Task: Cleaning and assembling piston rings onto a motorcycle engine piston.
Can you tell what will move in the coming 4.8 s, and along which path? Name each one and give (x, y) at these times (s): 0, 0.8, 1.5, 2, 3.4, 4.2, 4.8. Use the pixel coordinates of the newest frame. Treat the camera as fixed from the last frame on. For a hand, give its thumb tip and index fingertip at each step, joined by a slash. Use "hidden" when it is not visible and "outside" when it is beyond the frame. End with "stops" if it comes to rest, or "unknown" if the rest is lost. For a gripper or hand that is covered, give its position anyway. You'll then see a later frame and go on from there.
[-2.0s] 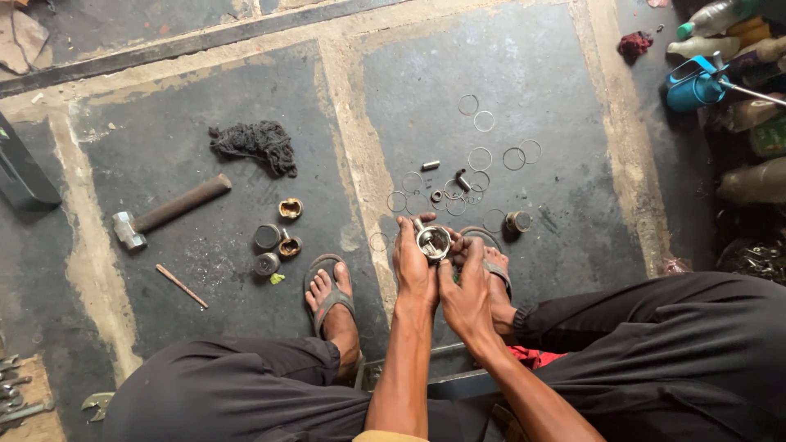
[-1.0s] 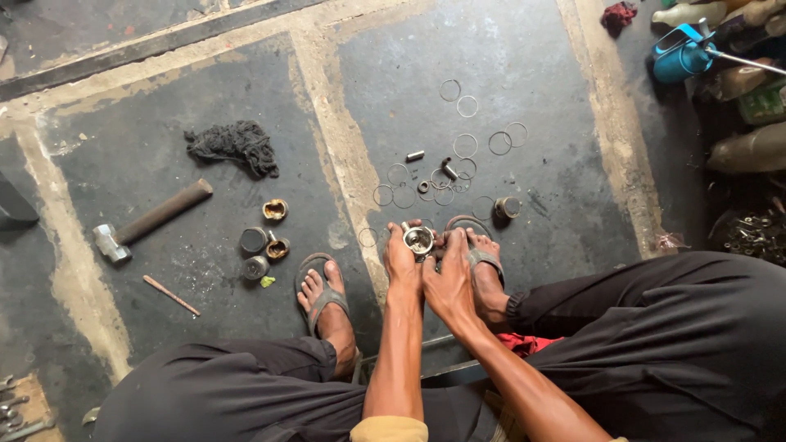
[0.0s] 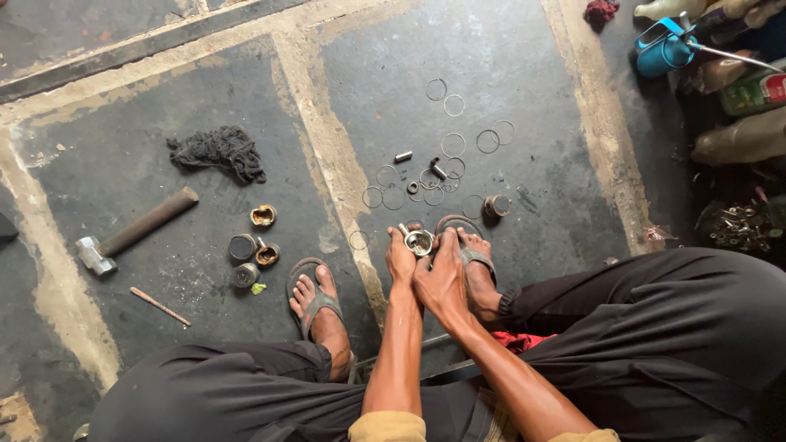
metal engine piston: (420, 242) (408, 244) (437, 281) (405, 310) (358, 314) (368, 349) (385, 352)
small green-handled screwdriver: hidden hidden (503, 264) (480, 263) (395, 320) (412, 311) (424, 303)
steel piston pin: (403, 230) (356, 192) stops
left hand: (389, 228)/(418, 227) (376, 236)/(401, 231) (452, 313)/(424, 260) (432, 353)/(391, 272) (396, 331)/(353, 277) (411, 355)/(373, 323) (375, 355)/(376, 324)
right hand: (429, 256)/(439, 242) (426, 240)/(438, 244) (471, 269)/(461, 262) (450, 284)/(441, 288) (404, 325)/(412, 324) (430, 305)/(431, 299) (416, 329)/(424, 319)

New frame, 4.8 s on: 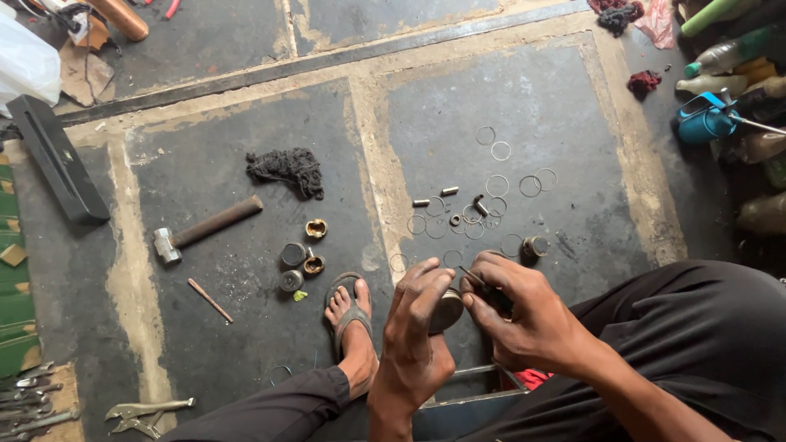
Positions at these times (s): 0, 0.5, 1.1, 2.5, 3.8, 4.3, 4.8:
metal engine piston: (445, 309) (452, 312) (452, 311) (461, 308) (456, 285) (460, 292) (461, 296)
left hand: (431, 321)/(446, 276) (466, 335)/(421, 283) (459, 332)/(437, 293) (460, 291)/(470, 282) (465, 303)/(441, 261) (469, 306)/(453, 283) (426, 311)/(438, 264)
right hand: (468, 300)/(475, 295) (481, 297)/(486, 291) (484, 302)/(483, 285) (490, 301)/(483, 281) (473, 315)/(467, 259) (471, 320)/(470, 259) (483, 324)/(477, 268)

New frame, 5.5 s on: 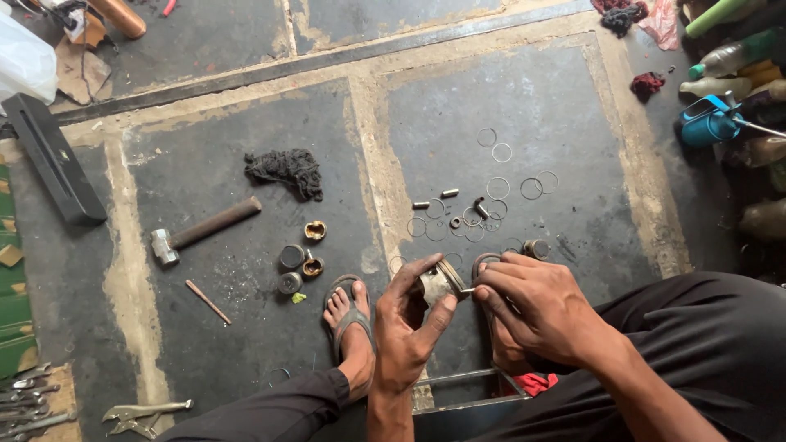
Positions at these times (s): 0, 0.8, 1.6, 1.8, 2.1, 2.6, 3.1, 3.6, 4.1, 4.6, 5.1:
metal engine piston: (440, 284) (441, 282) (434, 278) (434, 273) (429, 266) (431, 258) (446, 271) (442, 265) (454, 269) (455, 266) (449, 269)
small green-handled screwdriver: (470, 290) hidden hidden hidden (459, 269) (463, 258) (467, 263) (473, 269) (481, 266) stops
left hand: (454, 300)/(442, 257) (454, 294)/(432, 255) (457, 290)/(439, 262) (457, 282)/(423, 247) (455, 279)/(419, 244) (437, 267)/(421, 242) (465, 283)/(442, 255) (471, 281)/(449, 255) (465, 289)/(451, 251) (468, 288)/(446, 242) (469, 290)/(442, 257)
right hand: (482, 293)/(488, 286) (473, 284)/(479, 287) (470, 280)/(475, 284) (471, 282)/(474, 281) (465, 279)/(467, 276) (474, 258)/(479, 257) (484, 272)/(492, 266) (487, 272)/(498, 272) stops

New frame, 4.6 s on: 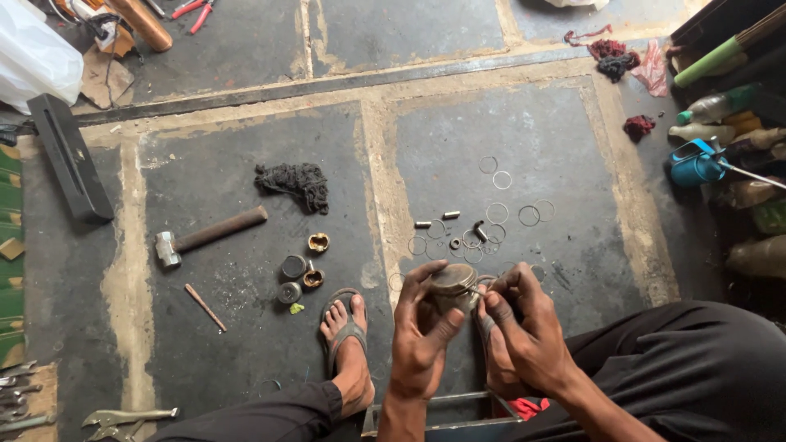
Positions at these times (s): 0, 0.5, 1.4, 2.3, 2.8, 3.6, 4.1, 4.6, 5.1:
metal engine piston: (453, 289) (447, 292) (456, 296) (470, 331) (460, 312) (462, 306) (458, 295) (448, 289) (449, 293)
small green-handled screwdriver: (479, 292) (479, 296) (479, 304) (483, 305) (477, 308) (482, 300) (481, 296) (473, 301) (507, 272)
left hand: (466, 310)/(446, 267) (466, 313)/(442, 280) (468, 321)/(447, 273) (483, 370)/(471, 298) (478, 338)/(459, 285) (487, 321)/(461, 282) (484, 315)/(452, 270) (476, 303)/(440, 268) (464, 300)/(429, 268)
right hand: (489, 295)/(497, 297) (486, 294)/(493, 297) (494, 302)/(507, 303) (495, 303)/(507, 301) (492, 308)/(505, 304) (495, 299)/(506, 296) (492, 297)/(503, 293) (486, 303)/(496, 295) (493, 288)/(489, 282)

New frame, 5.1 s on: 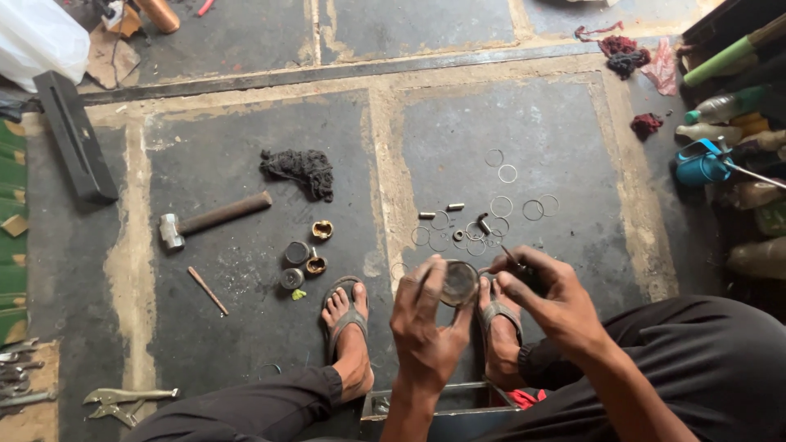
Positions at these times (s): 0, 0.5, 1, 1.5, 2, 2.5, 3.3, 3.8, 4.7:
metal engine piston: (457, 284) (466, 285) (422, 277) (413, 282) (401, 261) (435, 267) (445, 267) (445, 270) (458, 276)
small green-handled screwdriver: (516, 264) (498, 266) (469, 292) (471, 309) (466, 281) (475, 268) (476, 273) (475, 273) (504, 293)
thin piston ring: (458, 281) (467, 284) (447, 296) (447, 294) hidden hidden hidden hidden hidden
left hand: (471, 291)/(438, 258) (478, 297)/(444, 258) (442, 280)/(414, 264) (420, 281)/(407, 271) (421, 259)/(398, 257) (458, 276)/(433, 255) (449, 288)/(445, 256) (468, 293)/(447, 260) (478, 290)/(447, 260)
right hand: (501, 280)/(497, 274) (486, 276)/(477, 285) (472, 302)/(468, 314) (463, 309)/(468, 313) (470, 286)/(471, 293) (483, 272)/(478, 272) (480, 274)/(474, 263) (480, 275)/(474, 262) (483, 286)/(493, 270)

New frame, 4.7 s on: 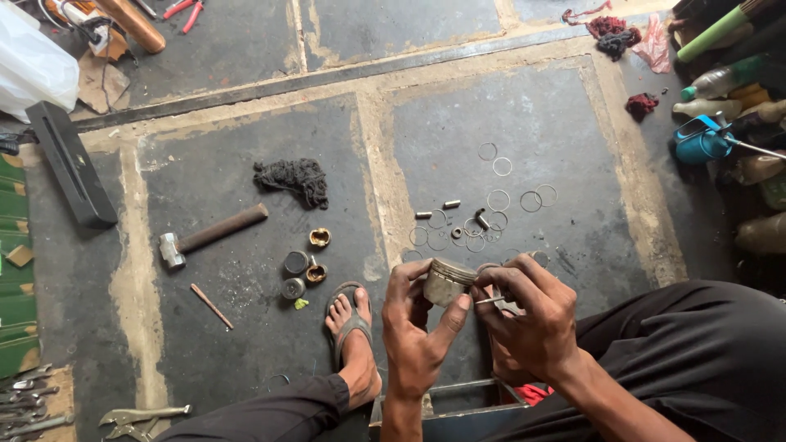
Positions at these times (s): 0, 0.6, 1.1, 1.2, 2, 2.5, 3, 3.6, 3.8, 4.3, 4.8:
metal engine piston: (448, 284) (447, 286) (433, 284) (433, 284) (448, 291) (445, 288) (446, 286) (450, 283) (451, 286) (449, 283) (475, 303)
small green-handled screwdriver: (497, 298) (491, 306) (512, 308) (510, 307) (472, 307) (488, 301) (505, 294) (509, 300) (507, 304) (514, 289) (510, 269)
left hand: (469, 298)/(436, 268) (462, 303)/(436, 271) (453, 300)/(421, 263) (453, 299)/(420, 262) (466, 308)/(438, 270) (461, 308)/(436, 269) (459, 307)/(437, 268) (441, 294)/(438, 259) (442, 300)/(441, 261) (457, 305)/(444, 259) (475, 327)/(466, 278)
right hand: (476, 292)/(485, 275) (476, 296)/(485, 276) (480, 290)/(490, 272) (481, 292)/(485, 270) (475, 312)/(468, 287) (476, 306)/(479, 279) (479, 293)/(478, 273) (484, 291)/(484, 268) (488, 295)/(489, 276) (484, 291)/(485, 279) (493, 284)/(479, 274)

